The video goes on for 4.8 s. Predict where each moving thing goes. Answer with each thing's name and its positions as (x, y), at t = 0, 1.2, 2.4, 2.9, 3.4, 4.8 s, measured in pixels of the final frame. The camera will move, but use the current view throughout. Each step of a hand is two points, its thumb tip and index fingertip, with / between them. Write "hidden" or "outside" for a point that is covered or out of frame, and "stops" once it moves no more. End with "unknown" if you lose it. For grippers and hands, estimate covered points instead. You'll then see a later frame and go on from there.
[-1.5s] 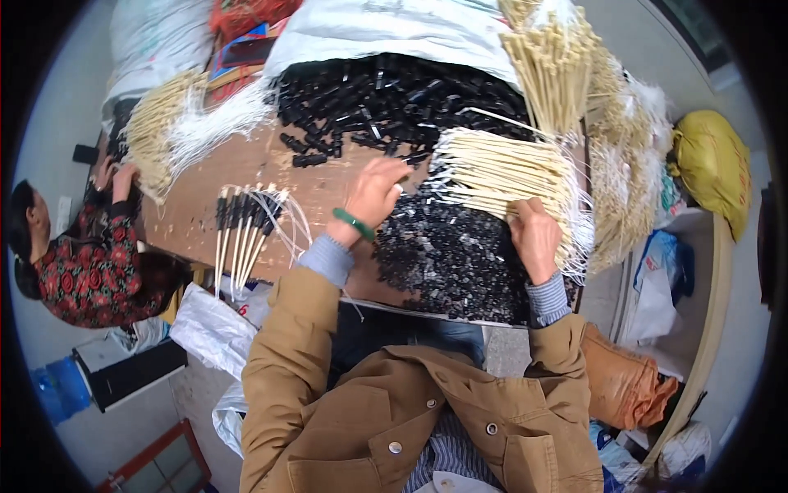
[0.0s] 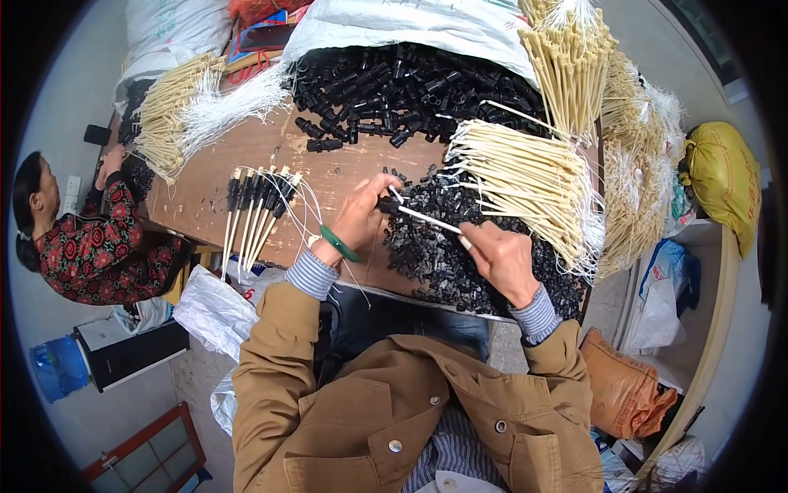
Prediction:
cream plastic rod with white string: (453, 229) (392, 227) (388, 244) (403, 238) (391, 241) (379, 233)
black plastic tube fitting: (388, 206) (404, 226) hidden (435, 234) hidden (409, 235)
left hand: (388, 207)/(408, 188) (400, 238)/(416, 220) (412, 243)/(420, 243) (381, 162)/(400, 155) (443, 238)/(465, 227) (407, 244)/(419, 229)
right hand: (472, 244)/(465, 225) (442, 240)/(440, 235) (430, 250)/(424, 243) (451, 228)/(447, 230) (444, 234)/(440, 236) (439, 244)/(432, 234)

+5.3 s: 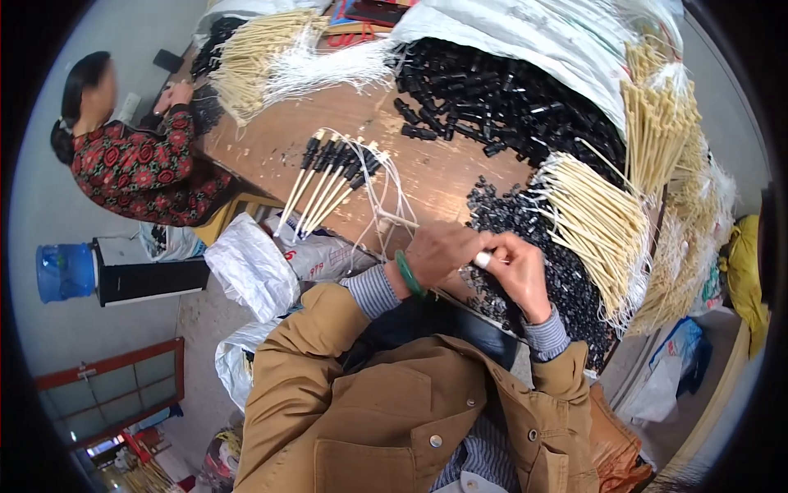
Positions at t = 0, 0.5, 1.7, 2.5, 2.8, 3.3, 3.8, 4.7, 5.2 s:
cream plastic rod with white string: (425, 232) (370, 182) hidden hidden hidden hidden hidden hidden hidden
black plastic tube fitting: (439, 198) (383, 162) hidden hidden hidden hidden hidden hidden hidden
cream plastic rod with white string: hidden hidden (538, 253) (538, 274) (553, 263) (479, 224) (481, 236) (464, 236) (457, 247)
black plastic tube fitting: hidden hidden (482, 219) (480, 242) (500, 242) (493, 218) (495, 230) (488, 238) (488, 253)
left hand: (474, 252)/(487, 237) (404, 162)/(403, 132) (473, 224)/(498, 214) (490, 237)/(504, 239) (504, 251)/(518, 252) (487, 236)/(496, 224) (499, 248)/(506, 239) (471, 243)/(493, 229) (478, 261)/(500, 245)
right hand: (482, 261)/(485, 252) (493, 257)/(494, 241) (536, 256)/(530, 242) (539, 281)/(537, 261) (566, 268)/(573, 243) (517, 262)/(520, 258) (513, 255)/(513, 244) (519, 257)/(516, 250) (509, 260)/(504, 248)

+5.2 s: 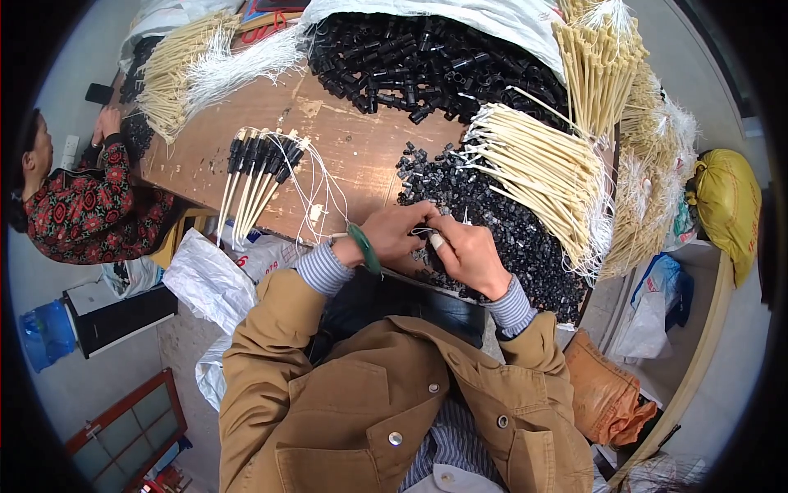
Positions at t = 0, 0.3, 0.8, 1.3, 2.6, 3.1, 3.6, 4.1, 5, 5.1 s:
cream plastic rod with white string: (384, 230) (392, 225) (410, 226) (416, 224) (404, 210) (398, 213) (361, 216) (264, 187) hidden hidden
black plastic tube fitting: (419, 229) (425, 228) (436, 225) (446, 224) hidden (440, 210) (356, 181) (281, 159) hidden hidden
left hand: (411, 240)/(432, 219) (415, 228)/(427, 219) (399, 176)/(410, 168) (383, 172)/(389, 158) (431, 210)/(443, 187) (427, 223)/(442, 203) (406, 221)/(416, 216) (304, 159)/(296, 137) (375, 162)/(379, 136) (383, 169)/(389, 142)
right hand: (443, 233)/(435, 221) (444, 232)/(438, 221) (453, 229)/(448, 224) (464, 220)/(459, 220) (451, 212)/(447, 212) (465, 212)/(457, 203) (427, 237)/(420, 216) (380, 272)/(367, 252) (544, 205)/(544, 198) (542, 203)/(542, 196)

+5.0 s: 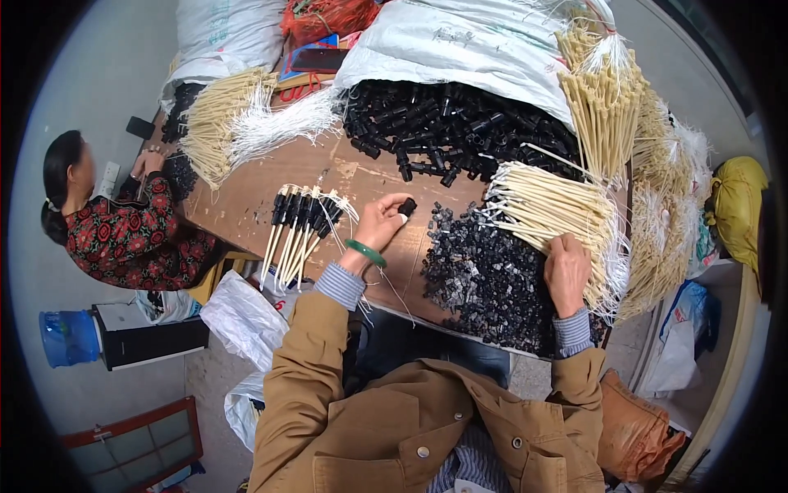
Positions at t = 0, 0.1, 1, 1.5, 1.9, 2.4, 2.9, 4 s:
cream plastic rod with white string: hidden hidden (498, 276) (441, 277) (434, 255) (420, 263) (417, 270) (434, 272)
black plastic tube fitting: (406, 208) (412, 218) (450, 251) (464, 279) (445, 249) (442, 257) (450, 262) (458, 269)
left hand: (405, 218)/(409, 194) (412, 225)/(417, 200) (439, 258)/(459, 248) (462, 281)/(477, 273) (444, 260)/(458, 242) (432, 269)/(448, 252) (439, 274)/(459, 256) (415, 235)/(429, 224)
right hand: (555, 250)/(554, 244) (552, 248)/(552, 242) (487, 274)/(479, 258) (491, 271)/(491, 256) (460, 280)/(460, 267) (473, 267)/(469, 256) (472, 270)/(469, 262) (475, 273)/(468, 270)

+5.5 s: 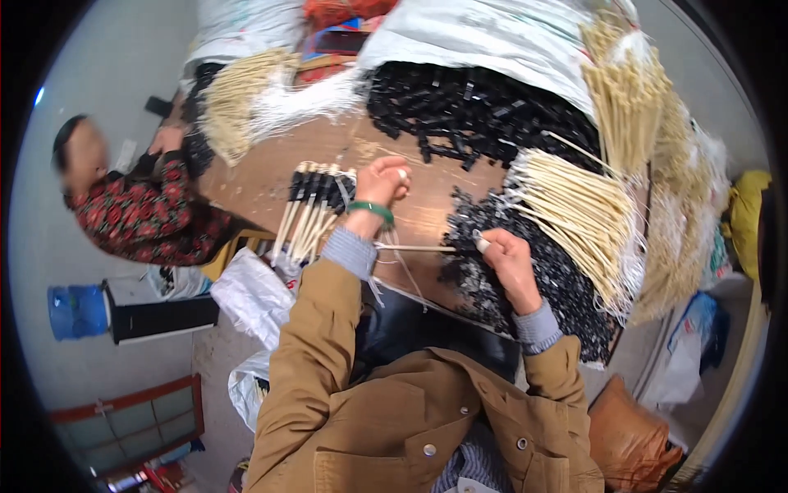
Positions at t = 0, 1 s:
cream plastic rod with white string: (431, 249) (452, 245)
left hand: (406, 179)/(403, 159) (469, 245)/(479, 236)

